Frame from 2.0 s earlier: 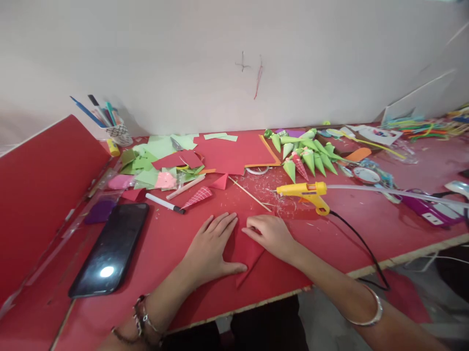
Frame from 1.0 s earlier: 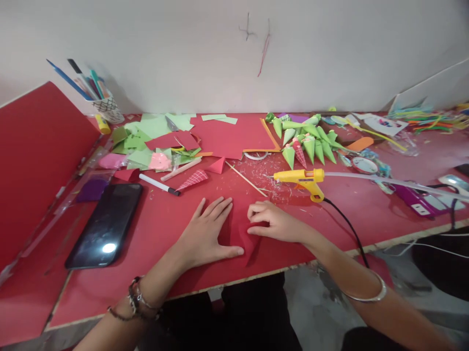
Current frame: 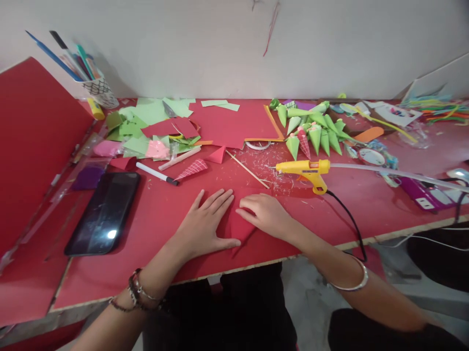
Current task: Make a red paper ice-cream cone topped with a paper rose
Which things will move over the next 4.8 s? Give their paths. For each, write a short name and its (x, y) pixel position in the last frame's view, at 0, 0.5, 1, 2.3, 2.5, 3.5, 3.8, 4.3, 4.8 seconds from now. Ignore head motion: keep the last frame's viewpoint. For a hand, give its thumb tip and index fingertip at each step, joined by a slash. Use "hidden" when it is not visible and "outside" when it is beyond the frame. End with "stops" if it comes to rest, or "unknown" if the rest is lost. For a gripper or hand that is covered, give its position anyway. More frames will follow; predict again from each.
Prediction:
right hand: (237, 210)/(243, 214) (235, 208)/(242, 211) (235, 207)/(241, 210) (236, 205)/(243, 209) (236, 205)/(243, 210) (238, 204)/(244, 210) (238, 205)/(243, 209) (249, 267)/(234, 252) (266, 249)/(253, 227)

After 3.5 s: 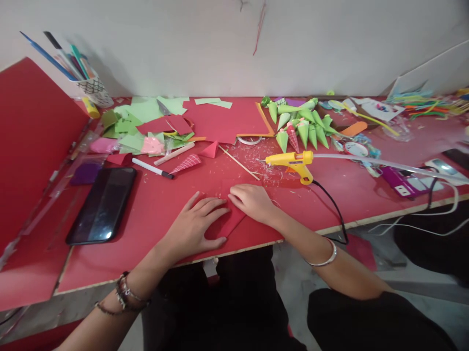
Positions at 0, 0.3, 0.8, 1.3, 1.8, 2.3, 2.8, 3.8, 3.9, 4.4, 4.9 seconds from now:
left hand: (224, 238)/(231, 212) (223, 240)/(232, 209) (221, 242)/(231, 207) (220, 242)/(232, 208) (220, 250)/(231, 208) (222, 227)/(224, 192) (216, 212)/(225, 191) (221, 233)/(218, 214) (221, 233)/(220, 212) (220, 234)/(223, 211) (218, 237)/(229, 224)
right hand: (230, 195)/(236, 201) (230, 196)/(235, 200) (239, 250)/(226, 238) (255, 234)/(244, 215) (264, 215)/(258, 199) (233, 222)/(231, 188) (247, 219)/(238, 200) (233, 204)/(239, 209) stops

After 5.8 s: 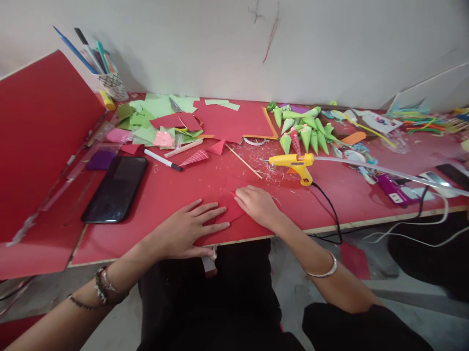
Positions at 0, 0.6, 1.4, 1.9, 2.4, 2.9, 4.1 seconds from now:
left hand: (213, 256)/(232, 226) (204, 260)/(224, 231) (210, 227)/(218, 222) (224, 223)/(232, 206) (222, 228)/(235, 210) (219, 229)/(233, 209) (212, 234)/(233, 203)
right hand: (236, 197)/(240, 201) (236, 198)/(240, 202) (235, 196)/(240, 200) (235, 196)/(240, 199) (234, 194)/(240, 197) (234, 193)/(241, 197) (240, 232)/(234, 218)

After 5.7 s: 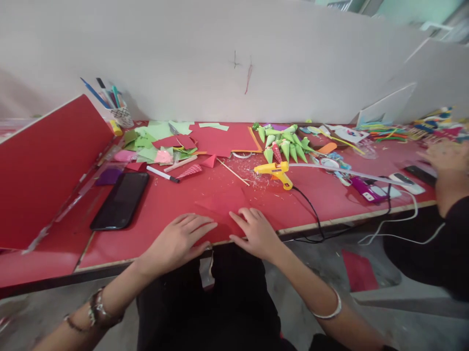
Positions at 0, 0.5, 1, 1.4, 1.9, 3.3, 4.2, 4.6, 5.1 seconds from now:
left hand: (207, 243)/(217, 226) (219, 247)/(225, 218) (208, 244)/(217, 239) (186, 209)/(194, 196) (212, 244)/(218, 232) (210, 228)/(201, 233) (216, 247)/(222, 231) (202, 245)/(209, 231) (195, 242)/(204, 232)
right hand: (230, 237)/(230, 215) (236, 241)/(229, 220) (225, 244)/(223, 219) (225, 244)/(223, 220) (226, 236)/(219, 232) (224, 225)/(229, 223) (222, 224)/(229, 220) (223, 223)/(229, 220) (214, 242)/(206, 230)

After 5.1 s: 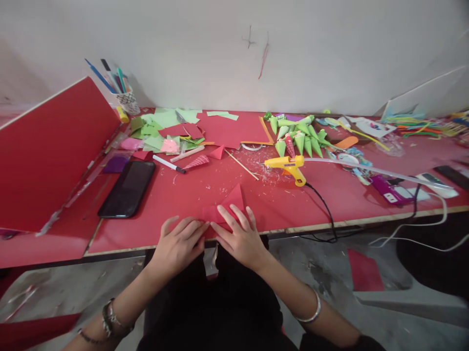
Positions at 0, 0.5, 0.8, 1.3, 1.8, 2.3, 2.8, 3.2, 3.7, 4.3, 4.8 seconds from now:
red paper sheet: (223, 210) (227, 210) (227, 210) (223, 206) (229, 226) (223, 210) (218, 222) (216, 204) (226, 212) (219, 229) (225, 229)
left hand: (200, 234)/(210, 226) (198, 232)/(208, 225) (197, 233)/(208, 226) (210, 224)/(214, 217) (219, 203)/(218, 206) (186, 197)/(186, 204) (217, 209)/(207, 217) (214, 201)/(209, 212) (205, 205)/(206, 209) (217, 215)/(209, 218) (216, 203)/(210, 219)
right hand: (220, 236)/(212, 224) (246, 232)/(239, 222) (258, 225)/(252, 221) (236, 216)/(229, 213) (226, 205)/(227, 209) (236, 193)/(236, 200) (225, 209)/(227, 208) (223, 196)/(230, 209) (239, 186)/(246, 203) (226, 197)/(235, 207) (223, 204)/(221, 208)

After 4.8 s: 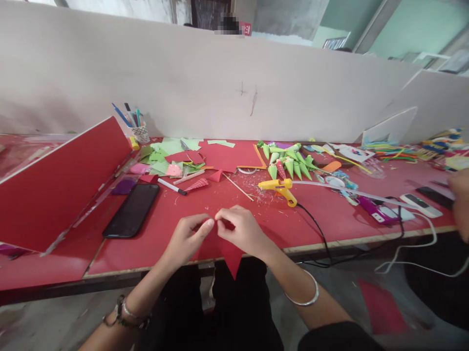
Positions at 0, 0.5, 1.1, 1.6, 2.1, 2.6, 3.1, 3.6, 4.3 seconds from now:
red paper sheet: (222, 247) (194, 222) (221, 243) (219, 218) (216, 213) (213, 214) (214, 228) (215, 234) (195, 226)
left hand: (215, 221)/(209, 237) (177, 205)/(173, 225) (207, 221)/(203, 234) (195, 207)/(196, 219) (209, 217)/(203, 228) (199, 210)/(206, 205) (212, 227)/(207, 231) (204, 222)/(197, 238) (188, 213)/(171, 228)
right hand: (221, 222)/(219, 226) (240, 214)/(238, 219) (222, 221)/(221, 227) (238, 214)/(233, 210) (226, 219)/(223, 199) (230, 211)/(225, 213) (219, 226)/(219, 228) (233, 223)/(230, 228) (247, 215)/(241, 215)

